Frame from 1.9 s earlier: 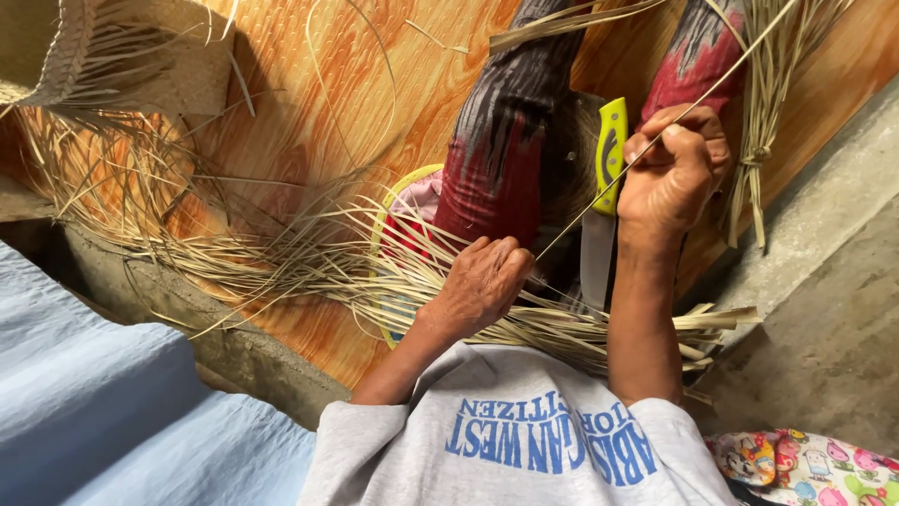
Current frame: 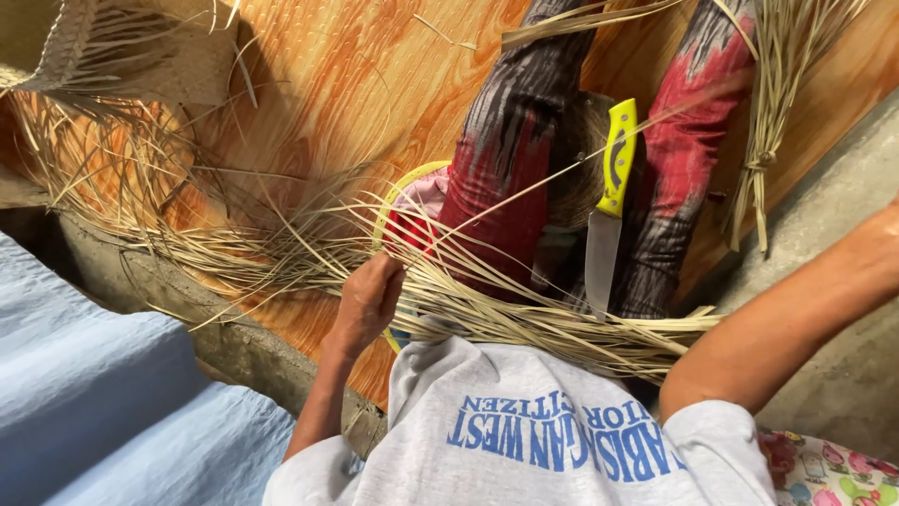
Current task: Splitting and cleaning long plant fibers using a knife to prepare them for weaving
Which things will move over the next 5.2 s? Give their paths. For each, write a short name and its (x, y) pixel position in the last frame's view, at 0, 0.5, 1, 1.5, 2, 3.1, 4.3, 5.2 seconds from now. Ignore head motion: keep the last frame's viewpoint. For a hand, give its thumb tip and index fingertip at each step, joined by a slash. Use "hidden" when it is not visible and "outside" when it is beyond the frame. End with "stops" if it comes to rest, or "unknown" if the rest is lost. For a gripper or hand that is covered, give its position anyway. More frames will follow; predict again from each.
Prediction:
single long plant fiber strip: (485, 214) (470, 157) (502, 167) (503, 168) (505, 169) (504, 181) (487, 184) (503, 177)
left hand: (402, 273)/(401, 274) (496, 206)/(500, 203) (524, 193)/(528, 189) (535, 193)/(536, 187) (535, 194)/(534, 186) (521, 195)/(525, 196) (482, 169)/(482, 170) (528, 197)/(530, 199)

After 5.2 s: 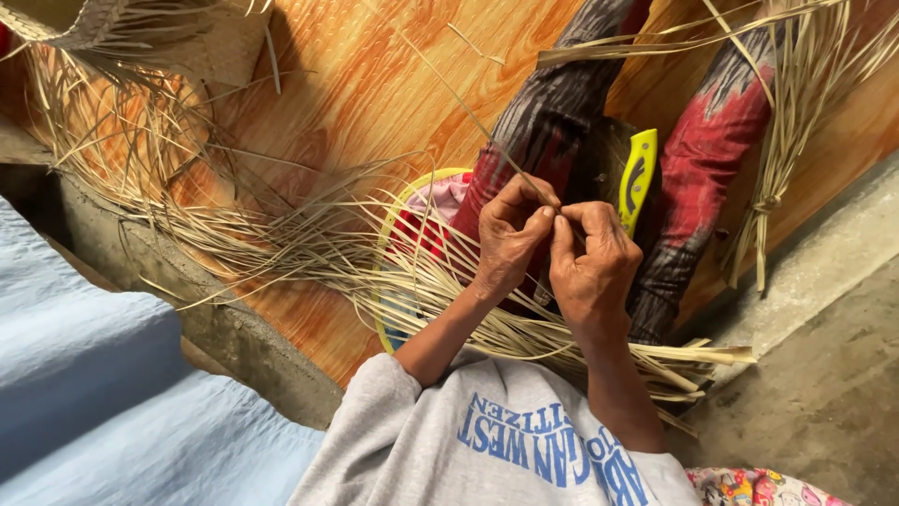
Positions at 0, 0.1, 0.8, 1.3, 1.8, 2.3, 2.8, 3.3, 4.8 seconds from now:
right hand: (559, 215)/(558, 214) (560, 214)/(558, 219) (570, 216)/(561, 218) (559, 215)/(554, 219) (564, 207)/(558, 210) (548, 217)/(542, 224) (547, 216)/(543, 220) (546, 217)/(540, 223) (541, 220)/(535, 226)

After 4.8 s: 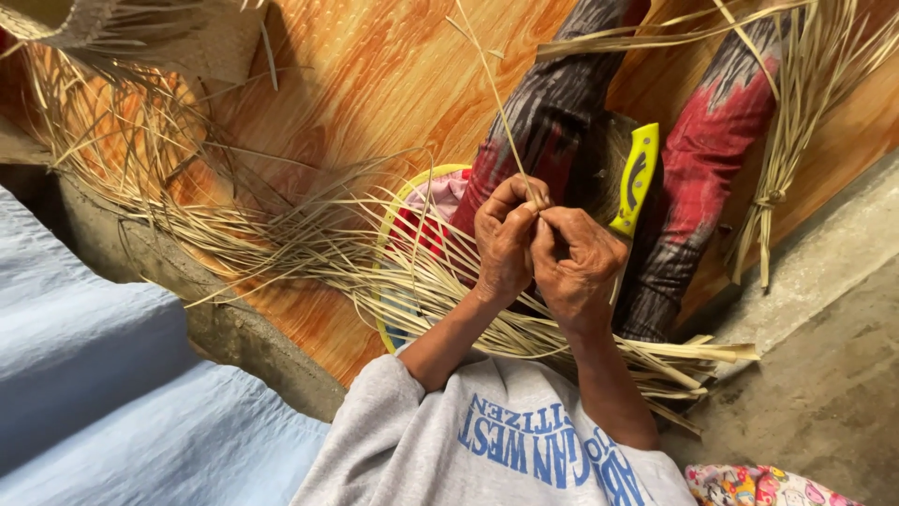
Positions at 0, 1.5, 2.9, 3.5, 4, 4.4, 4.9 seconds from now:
single long plant fiber strip: (528, 183) (550, 176) (543, 167) (533, 167) (539, 166) (549, 171) (556, 168)
left hand: (540, 199)/(542, 203) (547, 169)/(545, 178) (559, 189)/(555, 197) (540, 187)/(542, 197) (545, 183)/(544, 194) (555, 187)/(554, 196) (563, 188)/(563, 195)
right hand: (541, 214)/(534, 220) (574, 217)/(570, 218) (565, 192)/(567, 195) (544, 196)/(545, 206) (548, 200)/(553, 208) (564, 191)/(564, 201) (573, 195)/(573, 206)

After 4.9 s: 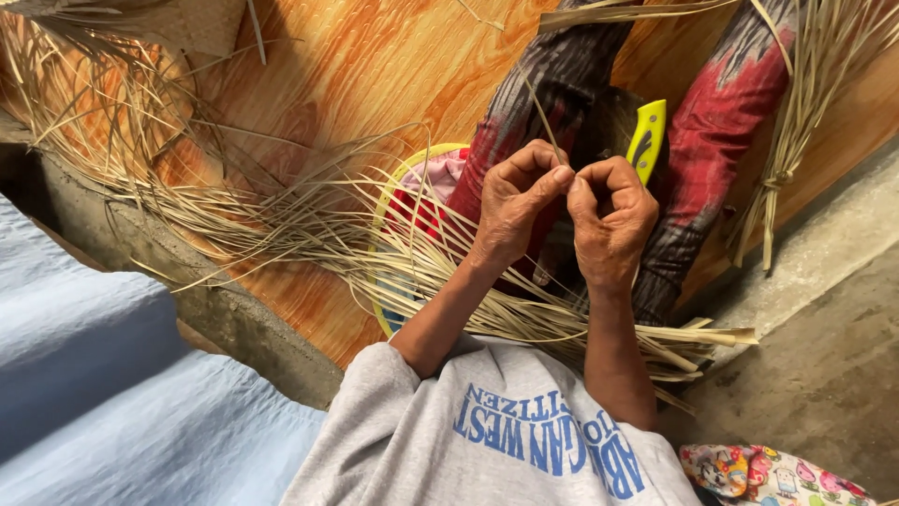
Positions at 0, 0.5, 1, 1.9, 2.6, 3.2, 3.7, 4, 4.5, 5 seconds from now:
single long plant fiber strip: (559, 152) (552, 151) (541, 143) (563, 155) (543, 155) (527, 152) (529, 145) (550, 145) (564, 152) (558, 154)
left hand: (566, 173)/(566, 180) (553, 168)/(562, 176) (539, 148)/(548, 159) (572, 178)/(562, 146) (549, 169)/(538, 138) (529, 156)/(489, 125) (531, 141)/(489, 115) (533, 127)/(511, 106) (547, 156)/(554, 150) (554, 161)/(565, 167)
right hand: (577, 180)/(576, 192) (571, 177)/(569, 189) (550, 185)/(551, 198) (580, 181)/(575, 195) (557, 180)/(556, 192) (536, 189)/(539, 199) (537, 194)/(542, 205) (567, 189)/(565, 200) (573, 183)/(572, 192) (582, 176)/(584, 178)

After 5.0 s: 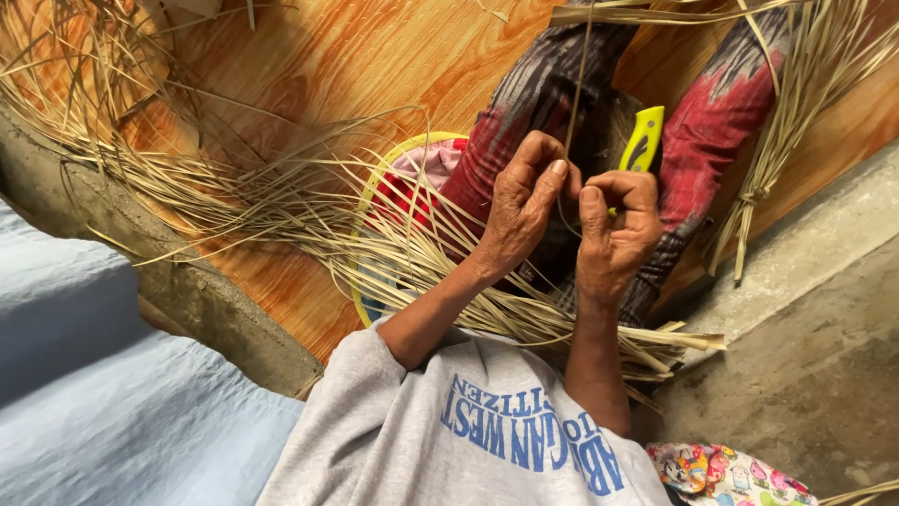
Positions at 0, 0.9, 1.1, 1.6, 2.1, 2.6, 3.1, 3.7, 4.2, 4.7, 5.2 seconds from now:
knife with yellow-green handle: (636, 163) (636, 163) (636, 163) (636, 163) (636, 163) (636, 163) (636, 163) (670, 208) (634, 199) (633, 199) outside
single long plant fiber strip: (567, 155) (611, 182) (614, 188) (624, 204) (622, 233) (591, 261) (514, 267) (564, 161) (560, 146) (560, 149) (626, 154)
left hand: (564, 162)/(573, 168) (600, 189)/(590, 194) (608, 195)/(601, 195) (605, 220)/(604, 227) (585, 264)/(586, 273) (518, 311)/(519, 319) (437, 311)/(445, 312) (546, 180)/(546, 190) (545, 169)/(544, 179) (546, 175)/(544, 188) (568, 190)/(571, 192)
right hand: (591, 180)/(591, 182) (603, 185)/(599, 191) (613, 192)/(608, 190) (637, 190)/(631, 194) (684, 177)/(681, 175) (743, 150)/(747, 147) outside (585, 237)/(640, 196) (574, 222)/(621, 204) (606, 221)/(617, 208) (766, 276)/(700, 246)

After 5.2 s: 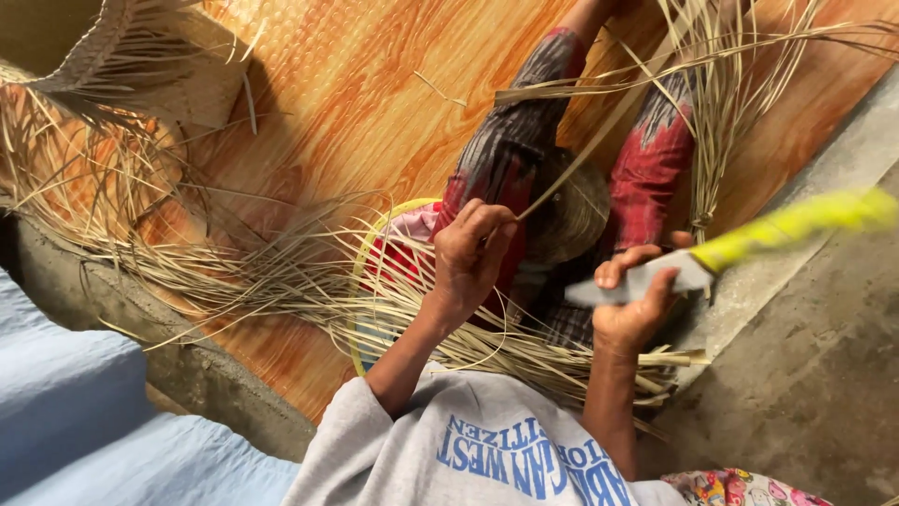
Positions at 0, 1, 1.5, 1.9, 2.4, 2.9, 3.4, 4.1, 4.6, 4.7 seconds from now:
knife with yellow-green handle: (716, 257) (846, 317) (781, 295) (731, 278) (672, 258) (648, 241) (635, 240) (630, 242) (718, 165) (747, 165)
single long plant fiber strip: (555, 187) (676, 298) (690, 301) (631, 263) (611, 184) (609, 164) (625, 162) (594, 189) (586, 200) (607, 198)
left hand: (516, 221)/(518, 222) (614, 298)/(609, 293) (594, 285)/(591, 286) (532, 263)/(524, 263) (565, 180)/(564, 179) (567, 179)/(560, 180) (566, 183)/(563, 182) (569, 192)/(562, 194) (549, 204)/(541, 203) (522, 199)/(515, 198)
right hand: (697, 271)/(643, 256) (782, 297)/(801, 283) unknown

